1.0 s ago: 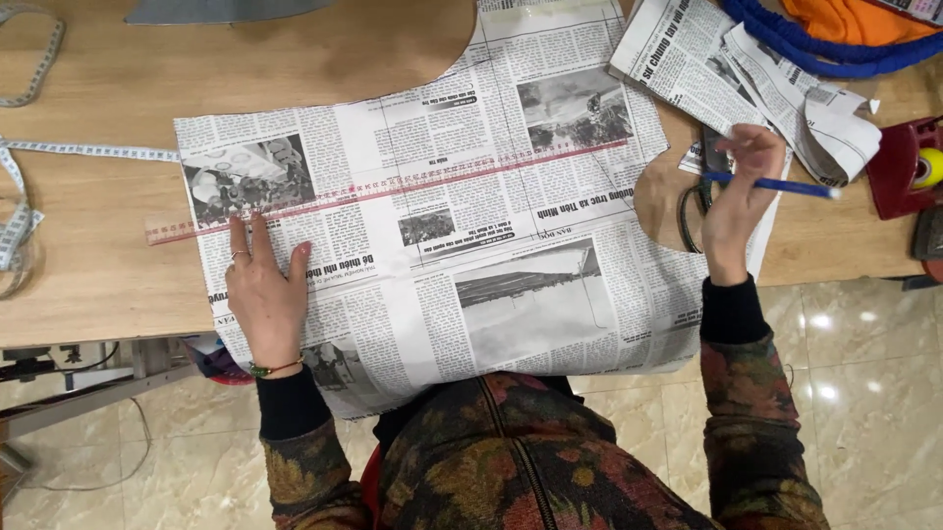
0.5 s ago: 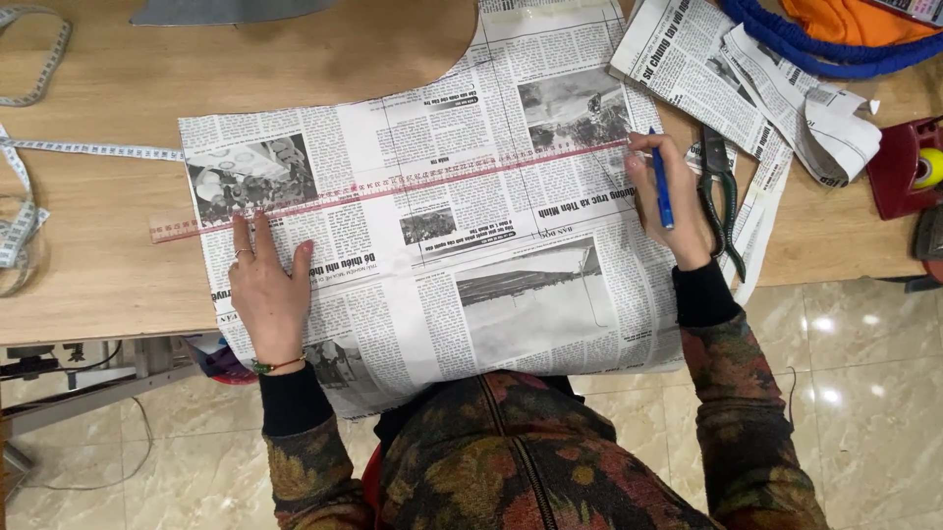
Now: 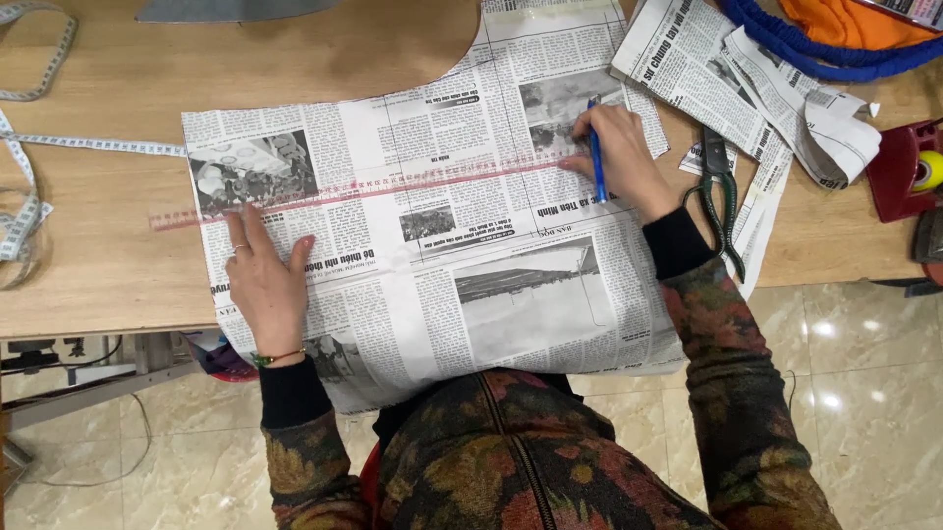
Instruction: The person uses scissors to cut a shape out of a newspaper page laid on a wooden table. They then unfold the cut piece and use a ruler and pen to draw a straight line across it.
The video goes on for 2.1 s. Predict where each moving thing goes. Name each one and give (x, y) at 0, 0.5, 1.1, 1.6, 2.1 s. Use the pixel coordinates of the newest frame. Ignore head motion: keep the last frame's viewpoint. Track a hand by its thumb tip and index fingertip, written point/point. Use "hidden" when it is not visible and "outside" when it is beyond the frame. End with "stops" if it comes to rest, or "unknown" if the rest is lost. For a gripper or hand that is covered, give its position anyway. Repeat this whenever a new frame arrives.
clear red ruler: (389, 184) (480, 179) (555, 212) (554, 203) (557, 211)
blue pen: (597, 153) (684, 306) (710, 377) (696, 360) (732, 351)
large newspaper pattern cutout: (442, 233) (399, 211) (406, 221) stops
left hand: (307, 235)/(246, 212) (250, 209)/(166, 184) (560, 210)/(519, 153) (569, 204)/(520, 151) (566, 205)/(518, 150)
right hand: (564, 168)/(578, 140) (664, 259)/(679, 273) (682, 342)/(699, 349) (660, 334)/(675, 331) (721, 313)/(694, 294)

